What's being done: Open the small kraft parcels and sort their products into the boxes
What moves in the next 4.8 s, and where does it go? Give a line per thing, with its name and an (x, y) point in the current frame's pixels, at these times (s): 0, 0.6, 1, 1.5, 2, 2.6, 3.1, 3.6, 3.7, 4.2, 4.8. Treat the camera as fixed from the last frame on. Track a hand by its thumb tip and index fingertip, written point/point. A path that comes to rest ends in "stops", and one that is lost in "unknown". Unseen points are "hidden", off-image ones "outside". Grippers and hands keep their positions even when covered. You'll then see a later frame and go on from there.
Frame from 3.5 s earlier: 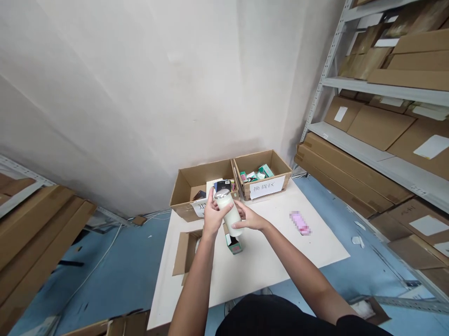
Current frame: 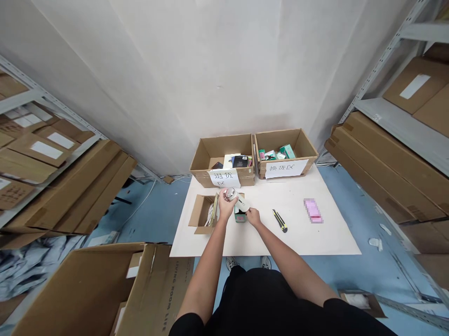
green and white product carton: (241, 215) (243, 215) (244, 217) (243, 217) (244, 216) (245, 209) (263, 164) (291, 146) (293, 146) (298, 146) (298, 146)
white bottle with silver cap: (235, 199) (236, 203) (243, 213) hidden hidden hidden hidden hidden hidden hidden hidden
left hand: (239, 196)/(228, 188) (238, 201)/(229, 192) (244, 216)/(244, 208) (238, 215)/(237, 209) (241, 220)/(243, 214) (239, 210)/(237, 203) (257, 164)/(254, 158) (287, 133)/(281, 124) (284, 138)/(280, 128) (237, 171)/(236, 164) (205, 237)/(207, 227)
right hand: (247, 210)/(245, 214) (248, 208)/(247, 216) (248, 209)/(251, 219) (247, 221)/(245, 214) (249, 220)/(246, 214) (242, 209)/(244, 206) (262, 165)/(265, 160) (304, 137)/(312, 126) (303, 142)/(310, 131) (252, 167)/(253, 157) (212, 231)/(210, 222)

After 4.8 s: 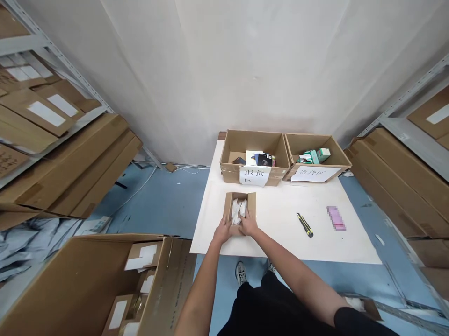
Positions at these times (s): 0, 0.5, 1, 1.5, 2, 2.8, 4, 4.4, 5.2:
open kraft box with paper filling: (239, 212) (267, 209) (409, 277) outside hidden hidden hidden hidden hidden
kraft parcel with shiny tape: hidden hidden hidden hidden hidden hidden (132, 308) (132, 308) (147, 303)
left hand: (233, 235)/(234, 224) (261, 224)/(262, 222) (398, 284)/(397, 282) outside (426, 300)/(439, 291) (232, 259)/(229, 241) (118, 317)/(109, 313) (152, 307)/(144, 305) (157, 307)/(151, 307)
right hand: (240, 229)/(237, 219) (277, 228)/(274, 224) (416, 312)/(413, 304) outside outside (255, 245)/(250, 230) (129, 270)/(118, 268) (150, 280)/(141, 279) (164, 299)/(157, 295)

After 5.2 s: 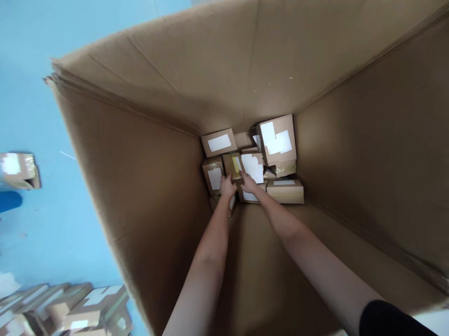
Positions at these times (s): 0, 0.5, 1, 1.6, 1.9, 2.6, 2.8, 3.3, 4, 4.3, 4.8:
kraft parcel with shiny tape: (234, 167) (240, 177) hidden outside outside outside outside outside outside outside outside
left hand: (235, 184)/(231, 173) (237, 197)/(236, 184) outside outside outside outside outside outside outside outside outside
right hand: (241, 185)/(240, 171) (251, 195)/(247, 177) outside outside outside outside outside outside outside outside outside

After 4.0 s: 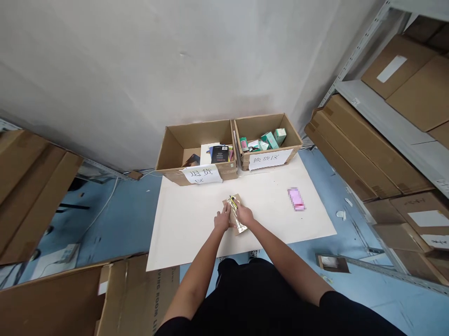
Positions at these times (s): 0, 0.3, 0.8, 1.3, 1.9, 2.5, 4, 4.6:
yellow and black utility knife: (235, 204) (236, 210) (257, 234) (257, 207) (263, 214) (267, 216) (259, 210) (263, 215)
left hand: (234, 227)/(231, 203) (236, 226)/(232, 203) (237, 225)/(235, 204) (241, 225)/(229, 215) (239, 223)/(241, 210) (240, 222)/(240, 209) stops
right hand: (237, 211)/(234, 200) (236, 225)/(235, 206) (257, 246)/(255, 231) (248, 215)/(259, 205) (261, 214)/(262, 215) (264, 216)/(266, 222) (260, 209)/(259, 212) (260, 212)/(261, 218)

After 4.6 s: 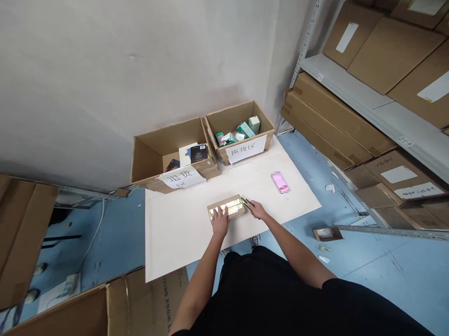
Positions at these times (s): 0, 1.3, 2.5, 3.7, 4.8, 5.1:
kraft parcel with shiny tape: (227, 209) (232, 208) (192, 224) (199, 219) (216, 210) (216, 210)
yellow and black utility knife: (250, 205) (244, 199) (203, 216) (216, 234) (239, 209) (238, 210)
left hand: (228, 217)/(225, 207) (228, 222)/(227, 210) (187, 239)/(186, 215) (199, 231)/(191, 215) (220, 217)/(216, 206) (220, 218)/(215, 206)
right hand: (246, 203)/(248, 208) (237, 197)/(239, 202) (198, 218)/(201, 218) (218, 238)/(215, 228) (234, 206)/(238, 208) (234, 206)/(238, 210)

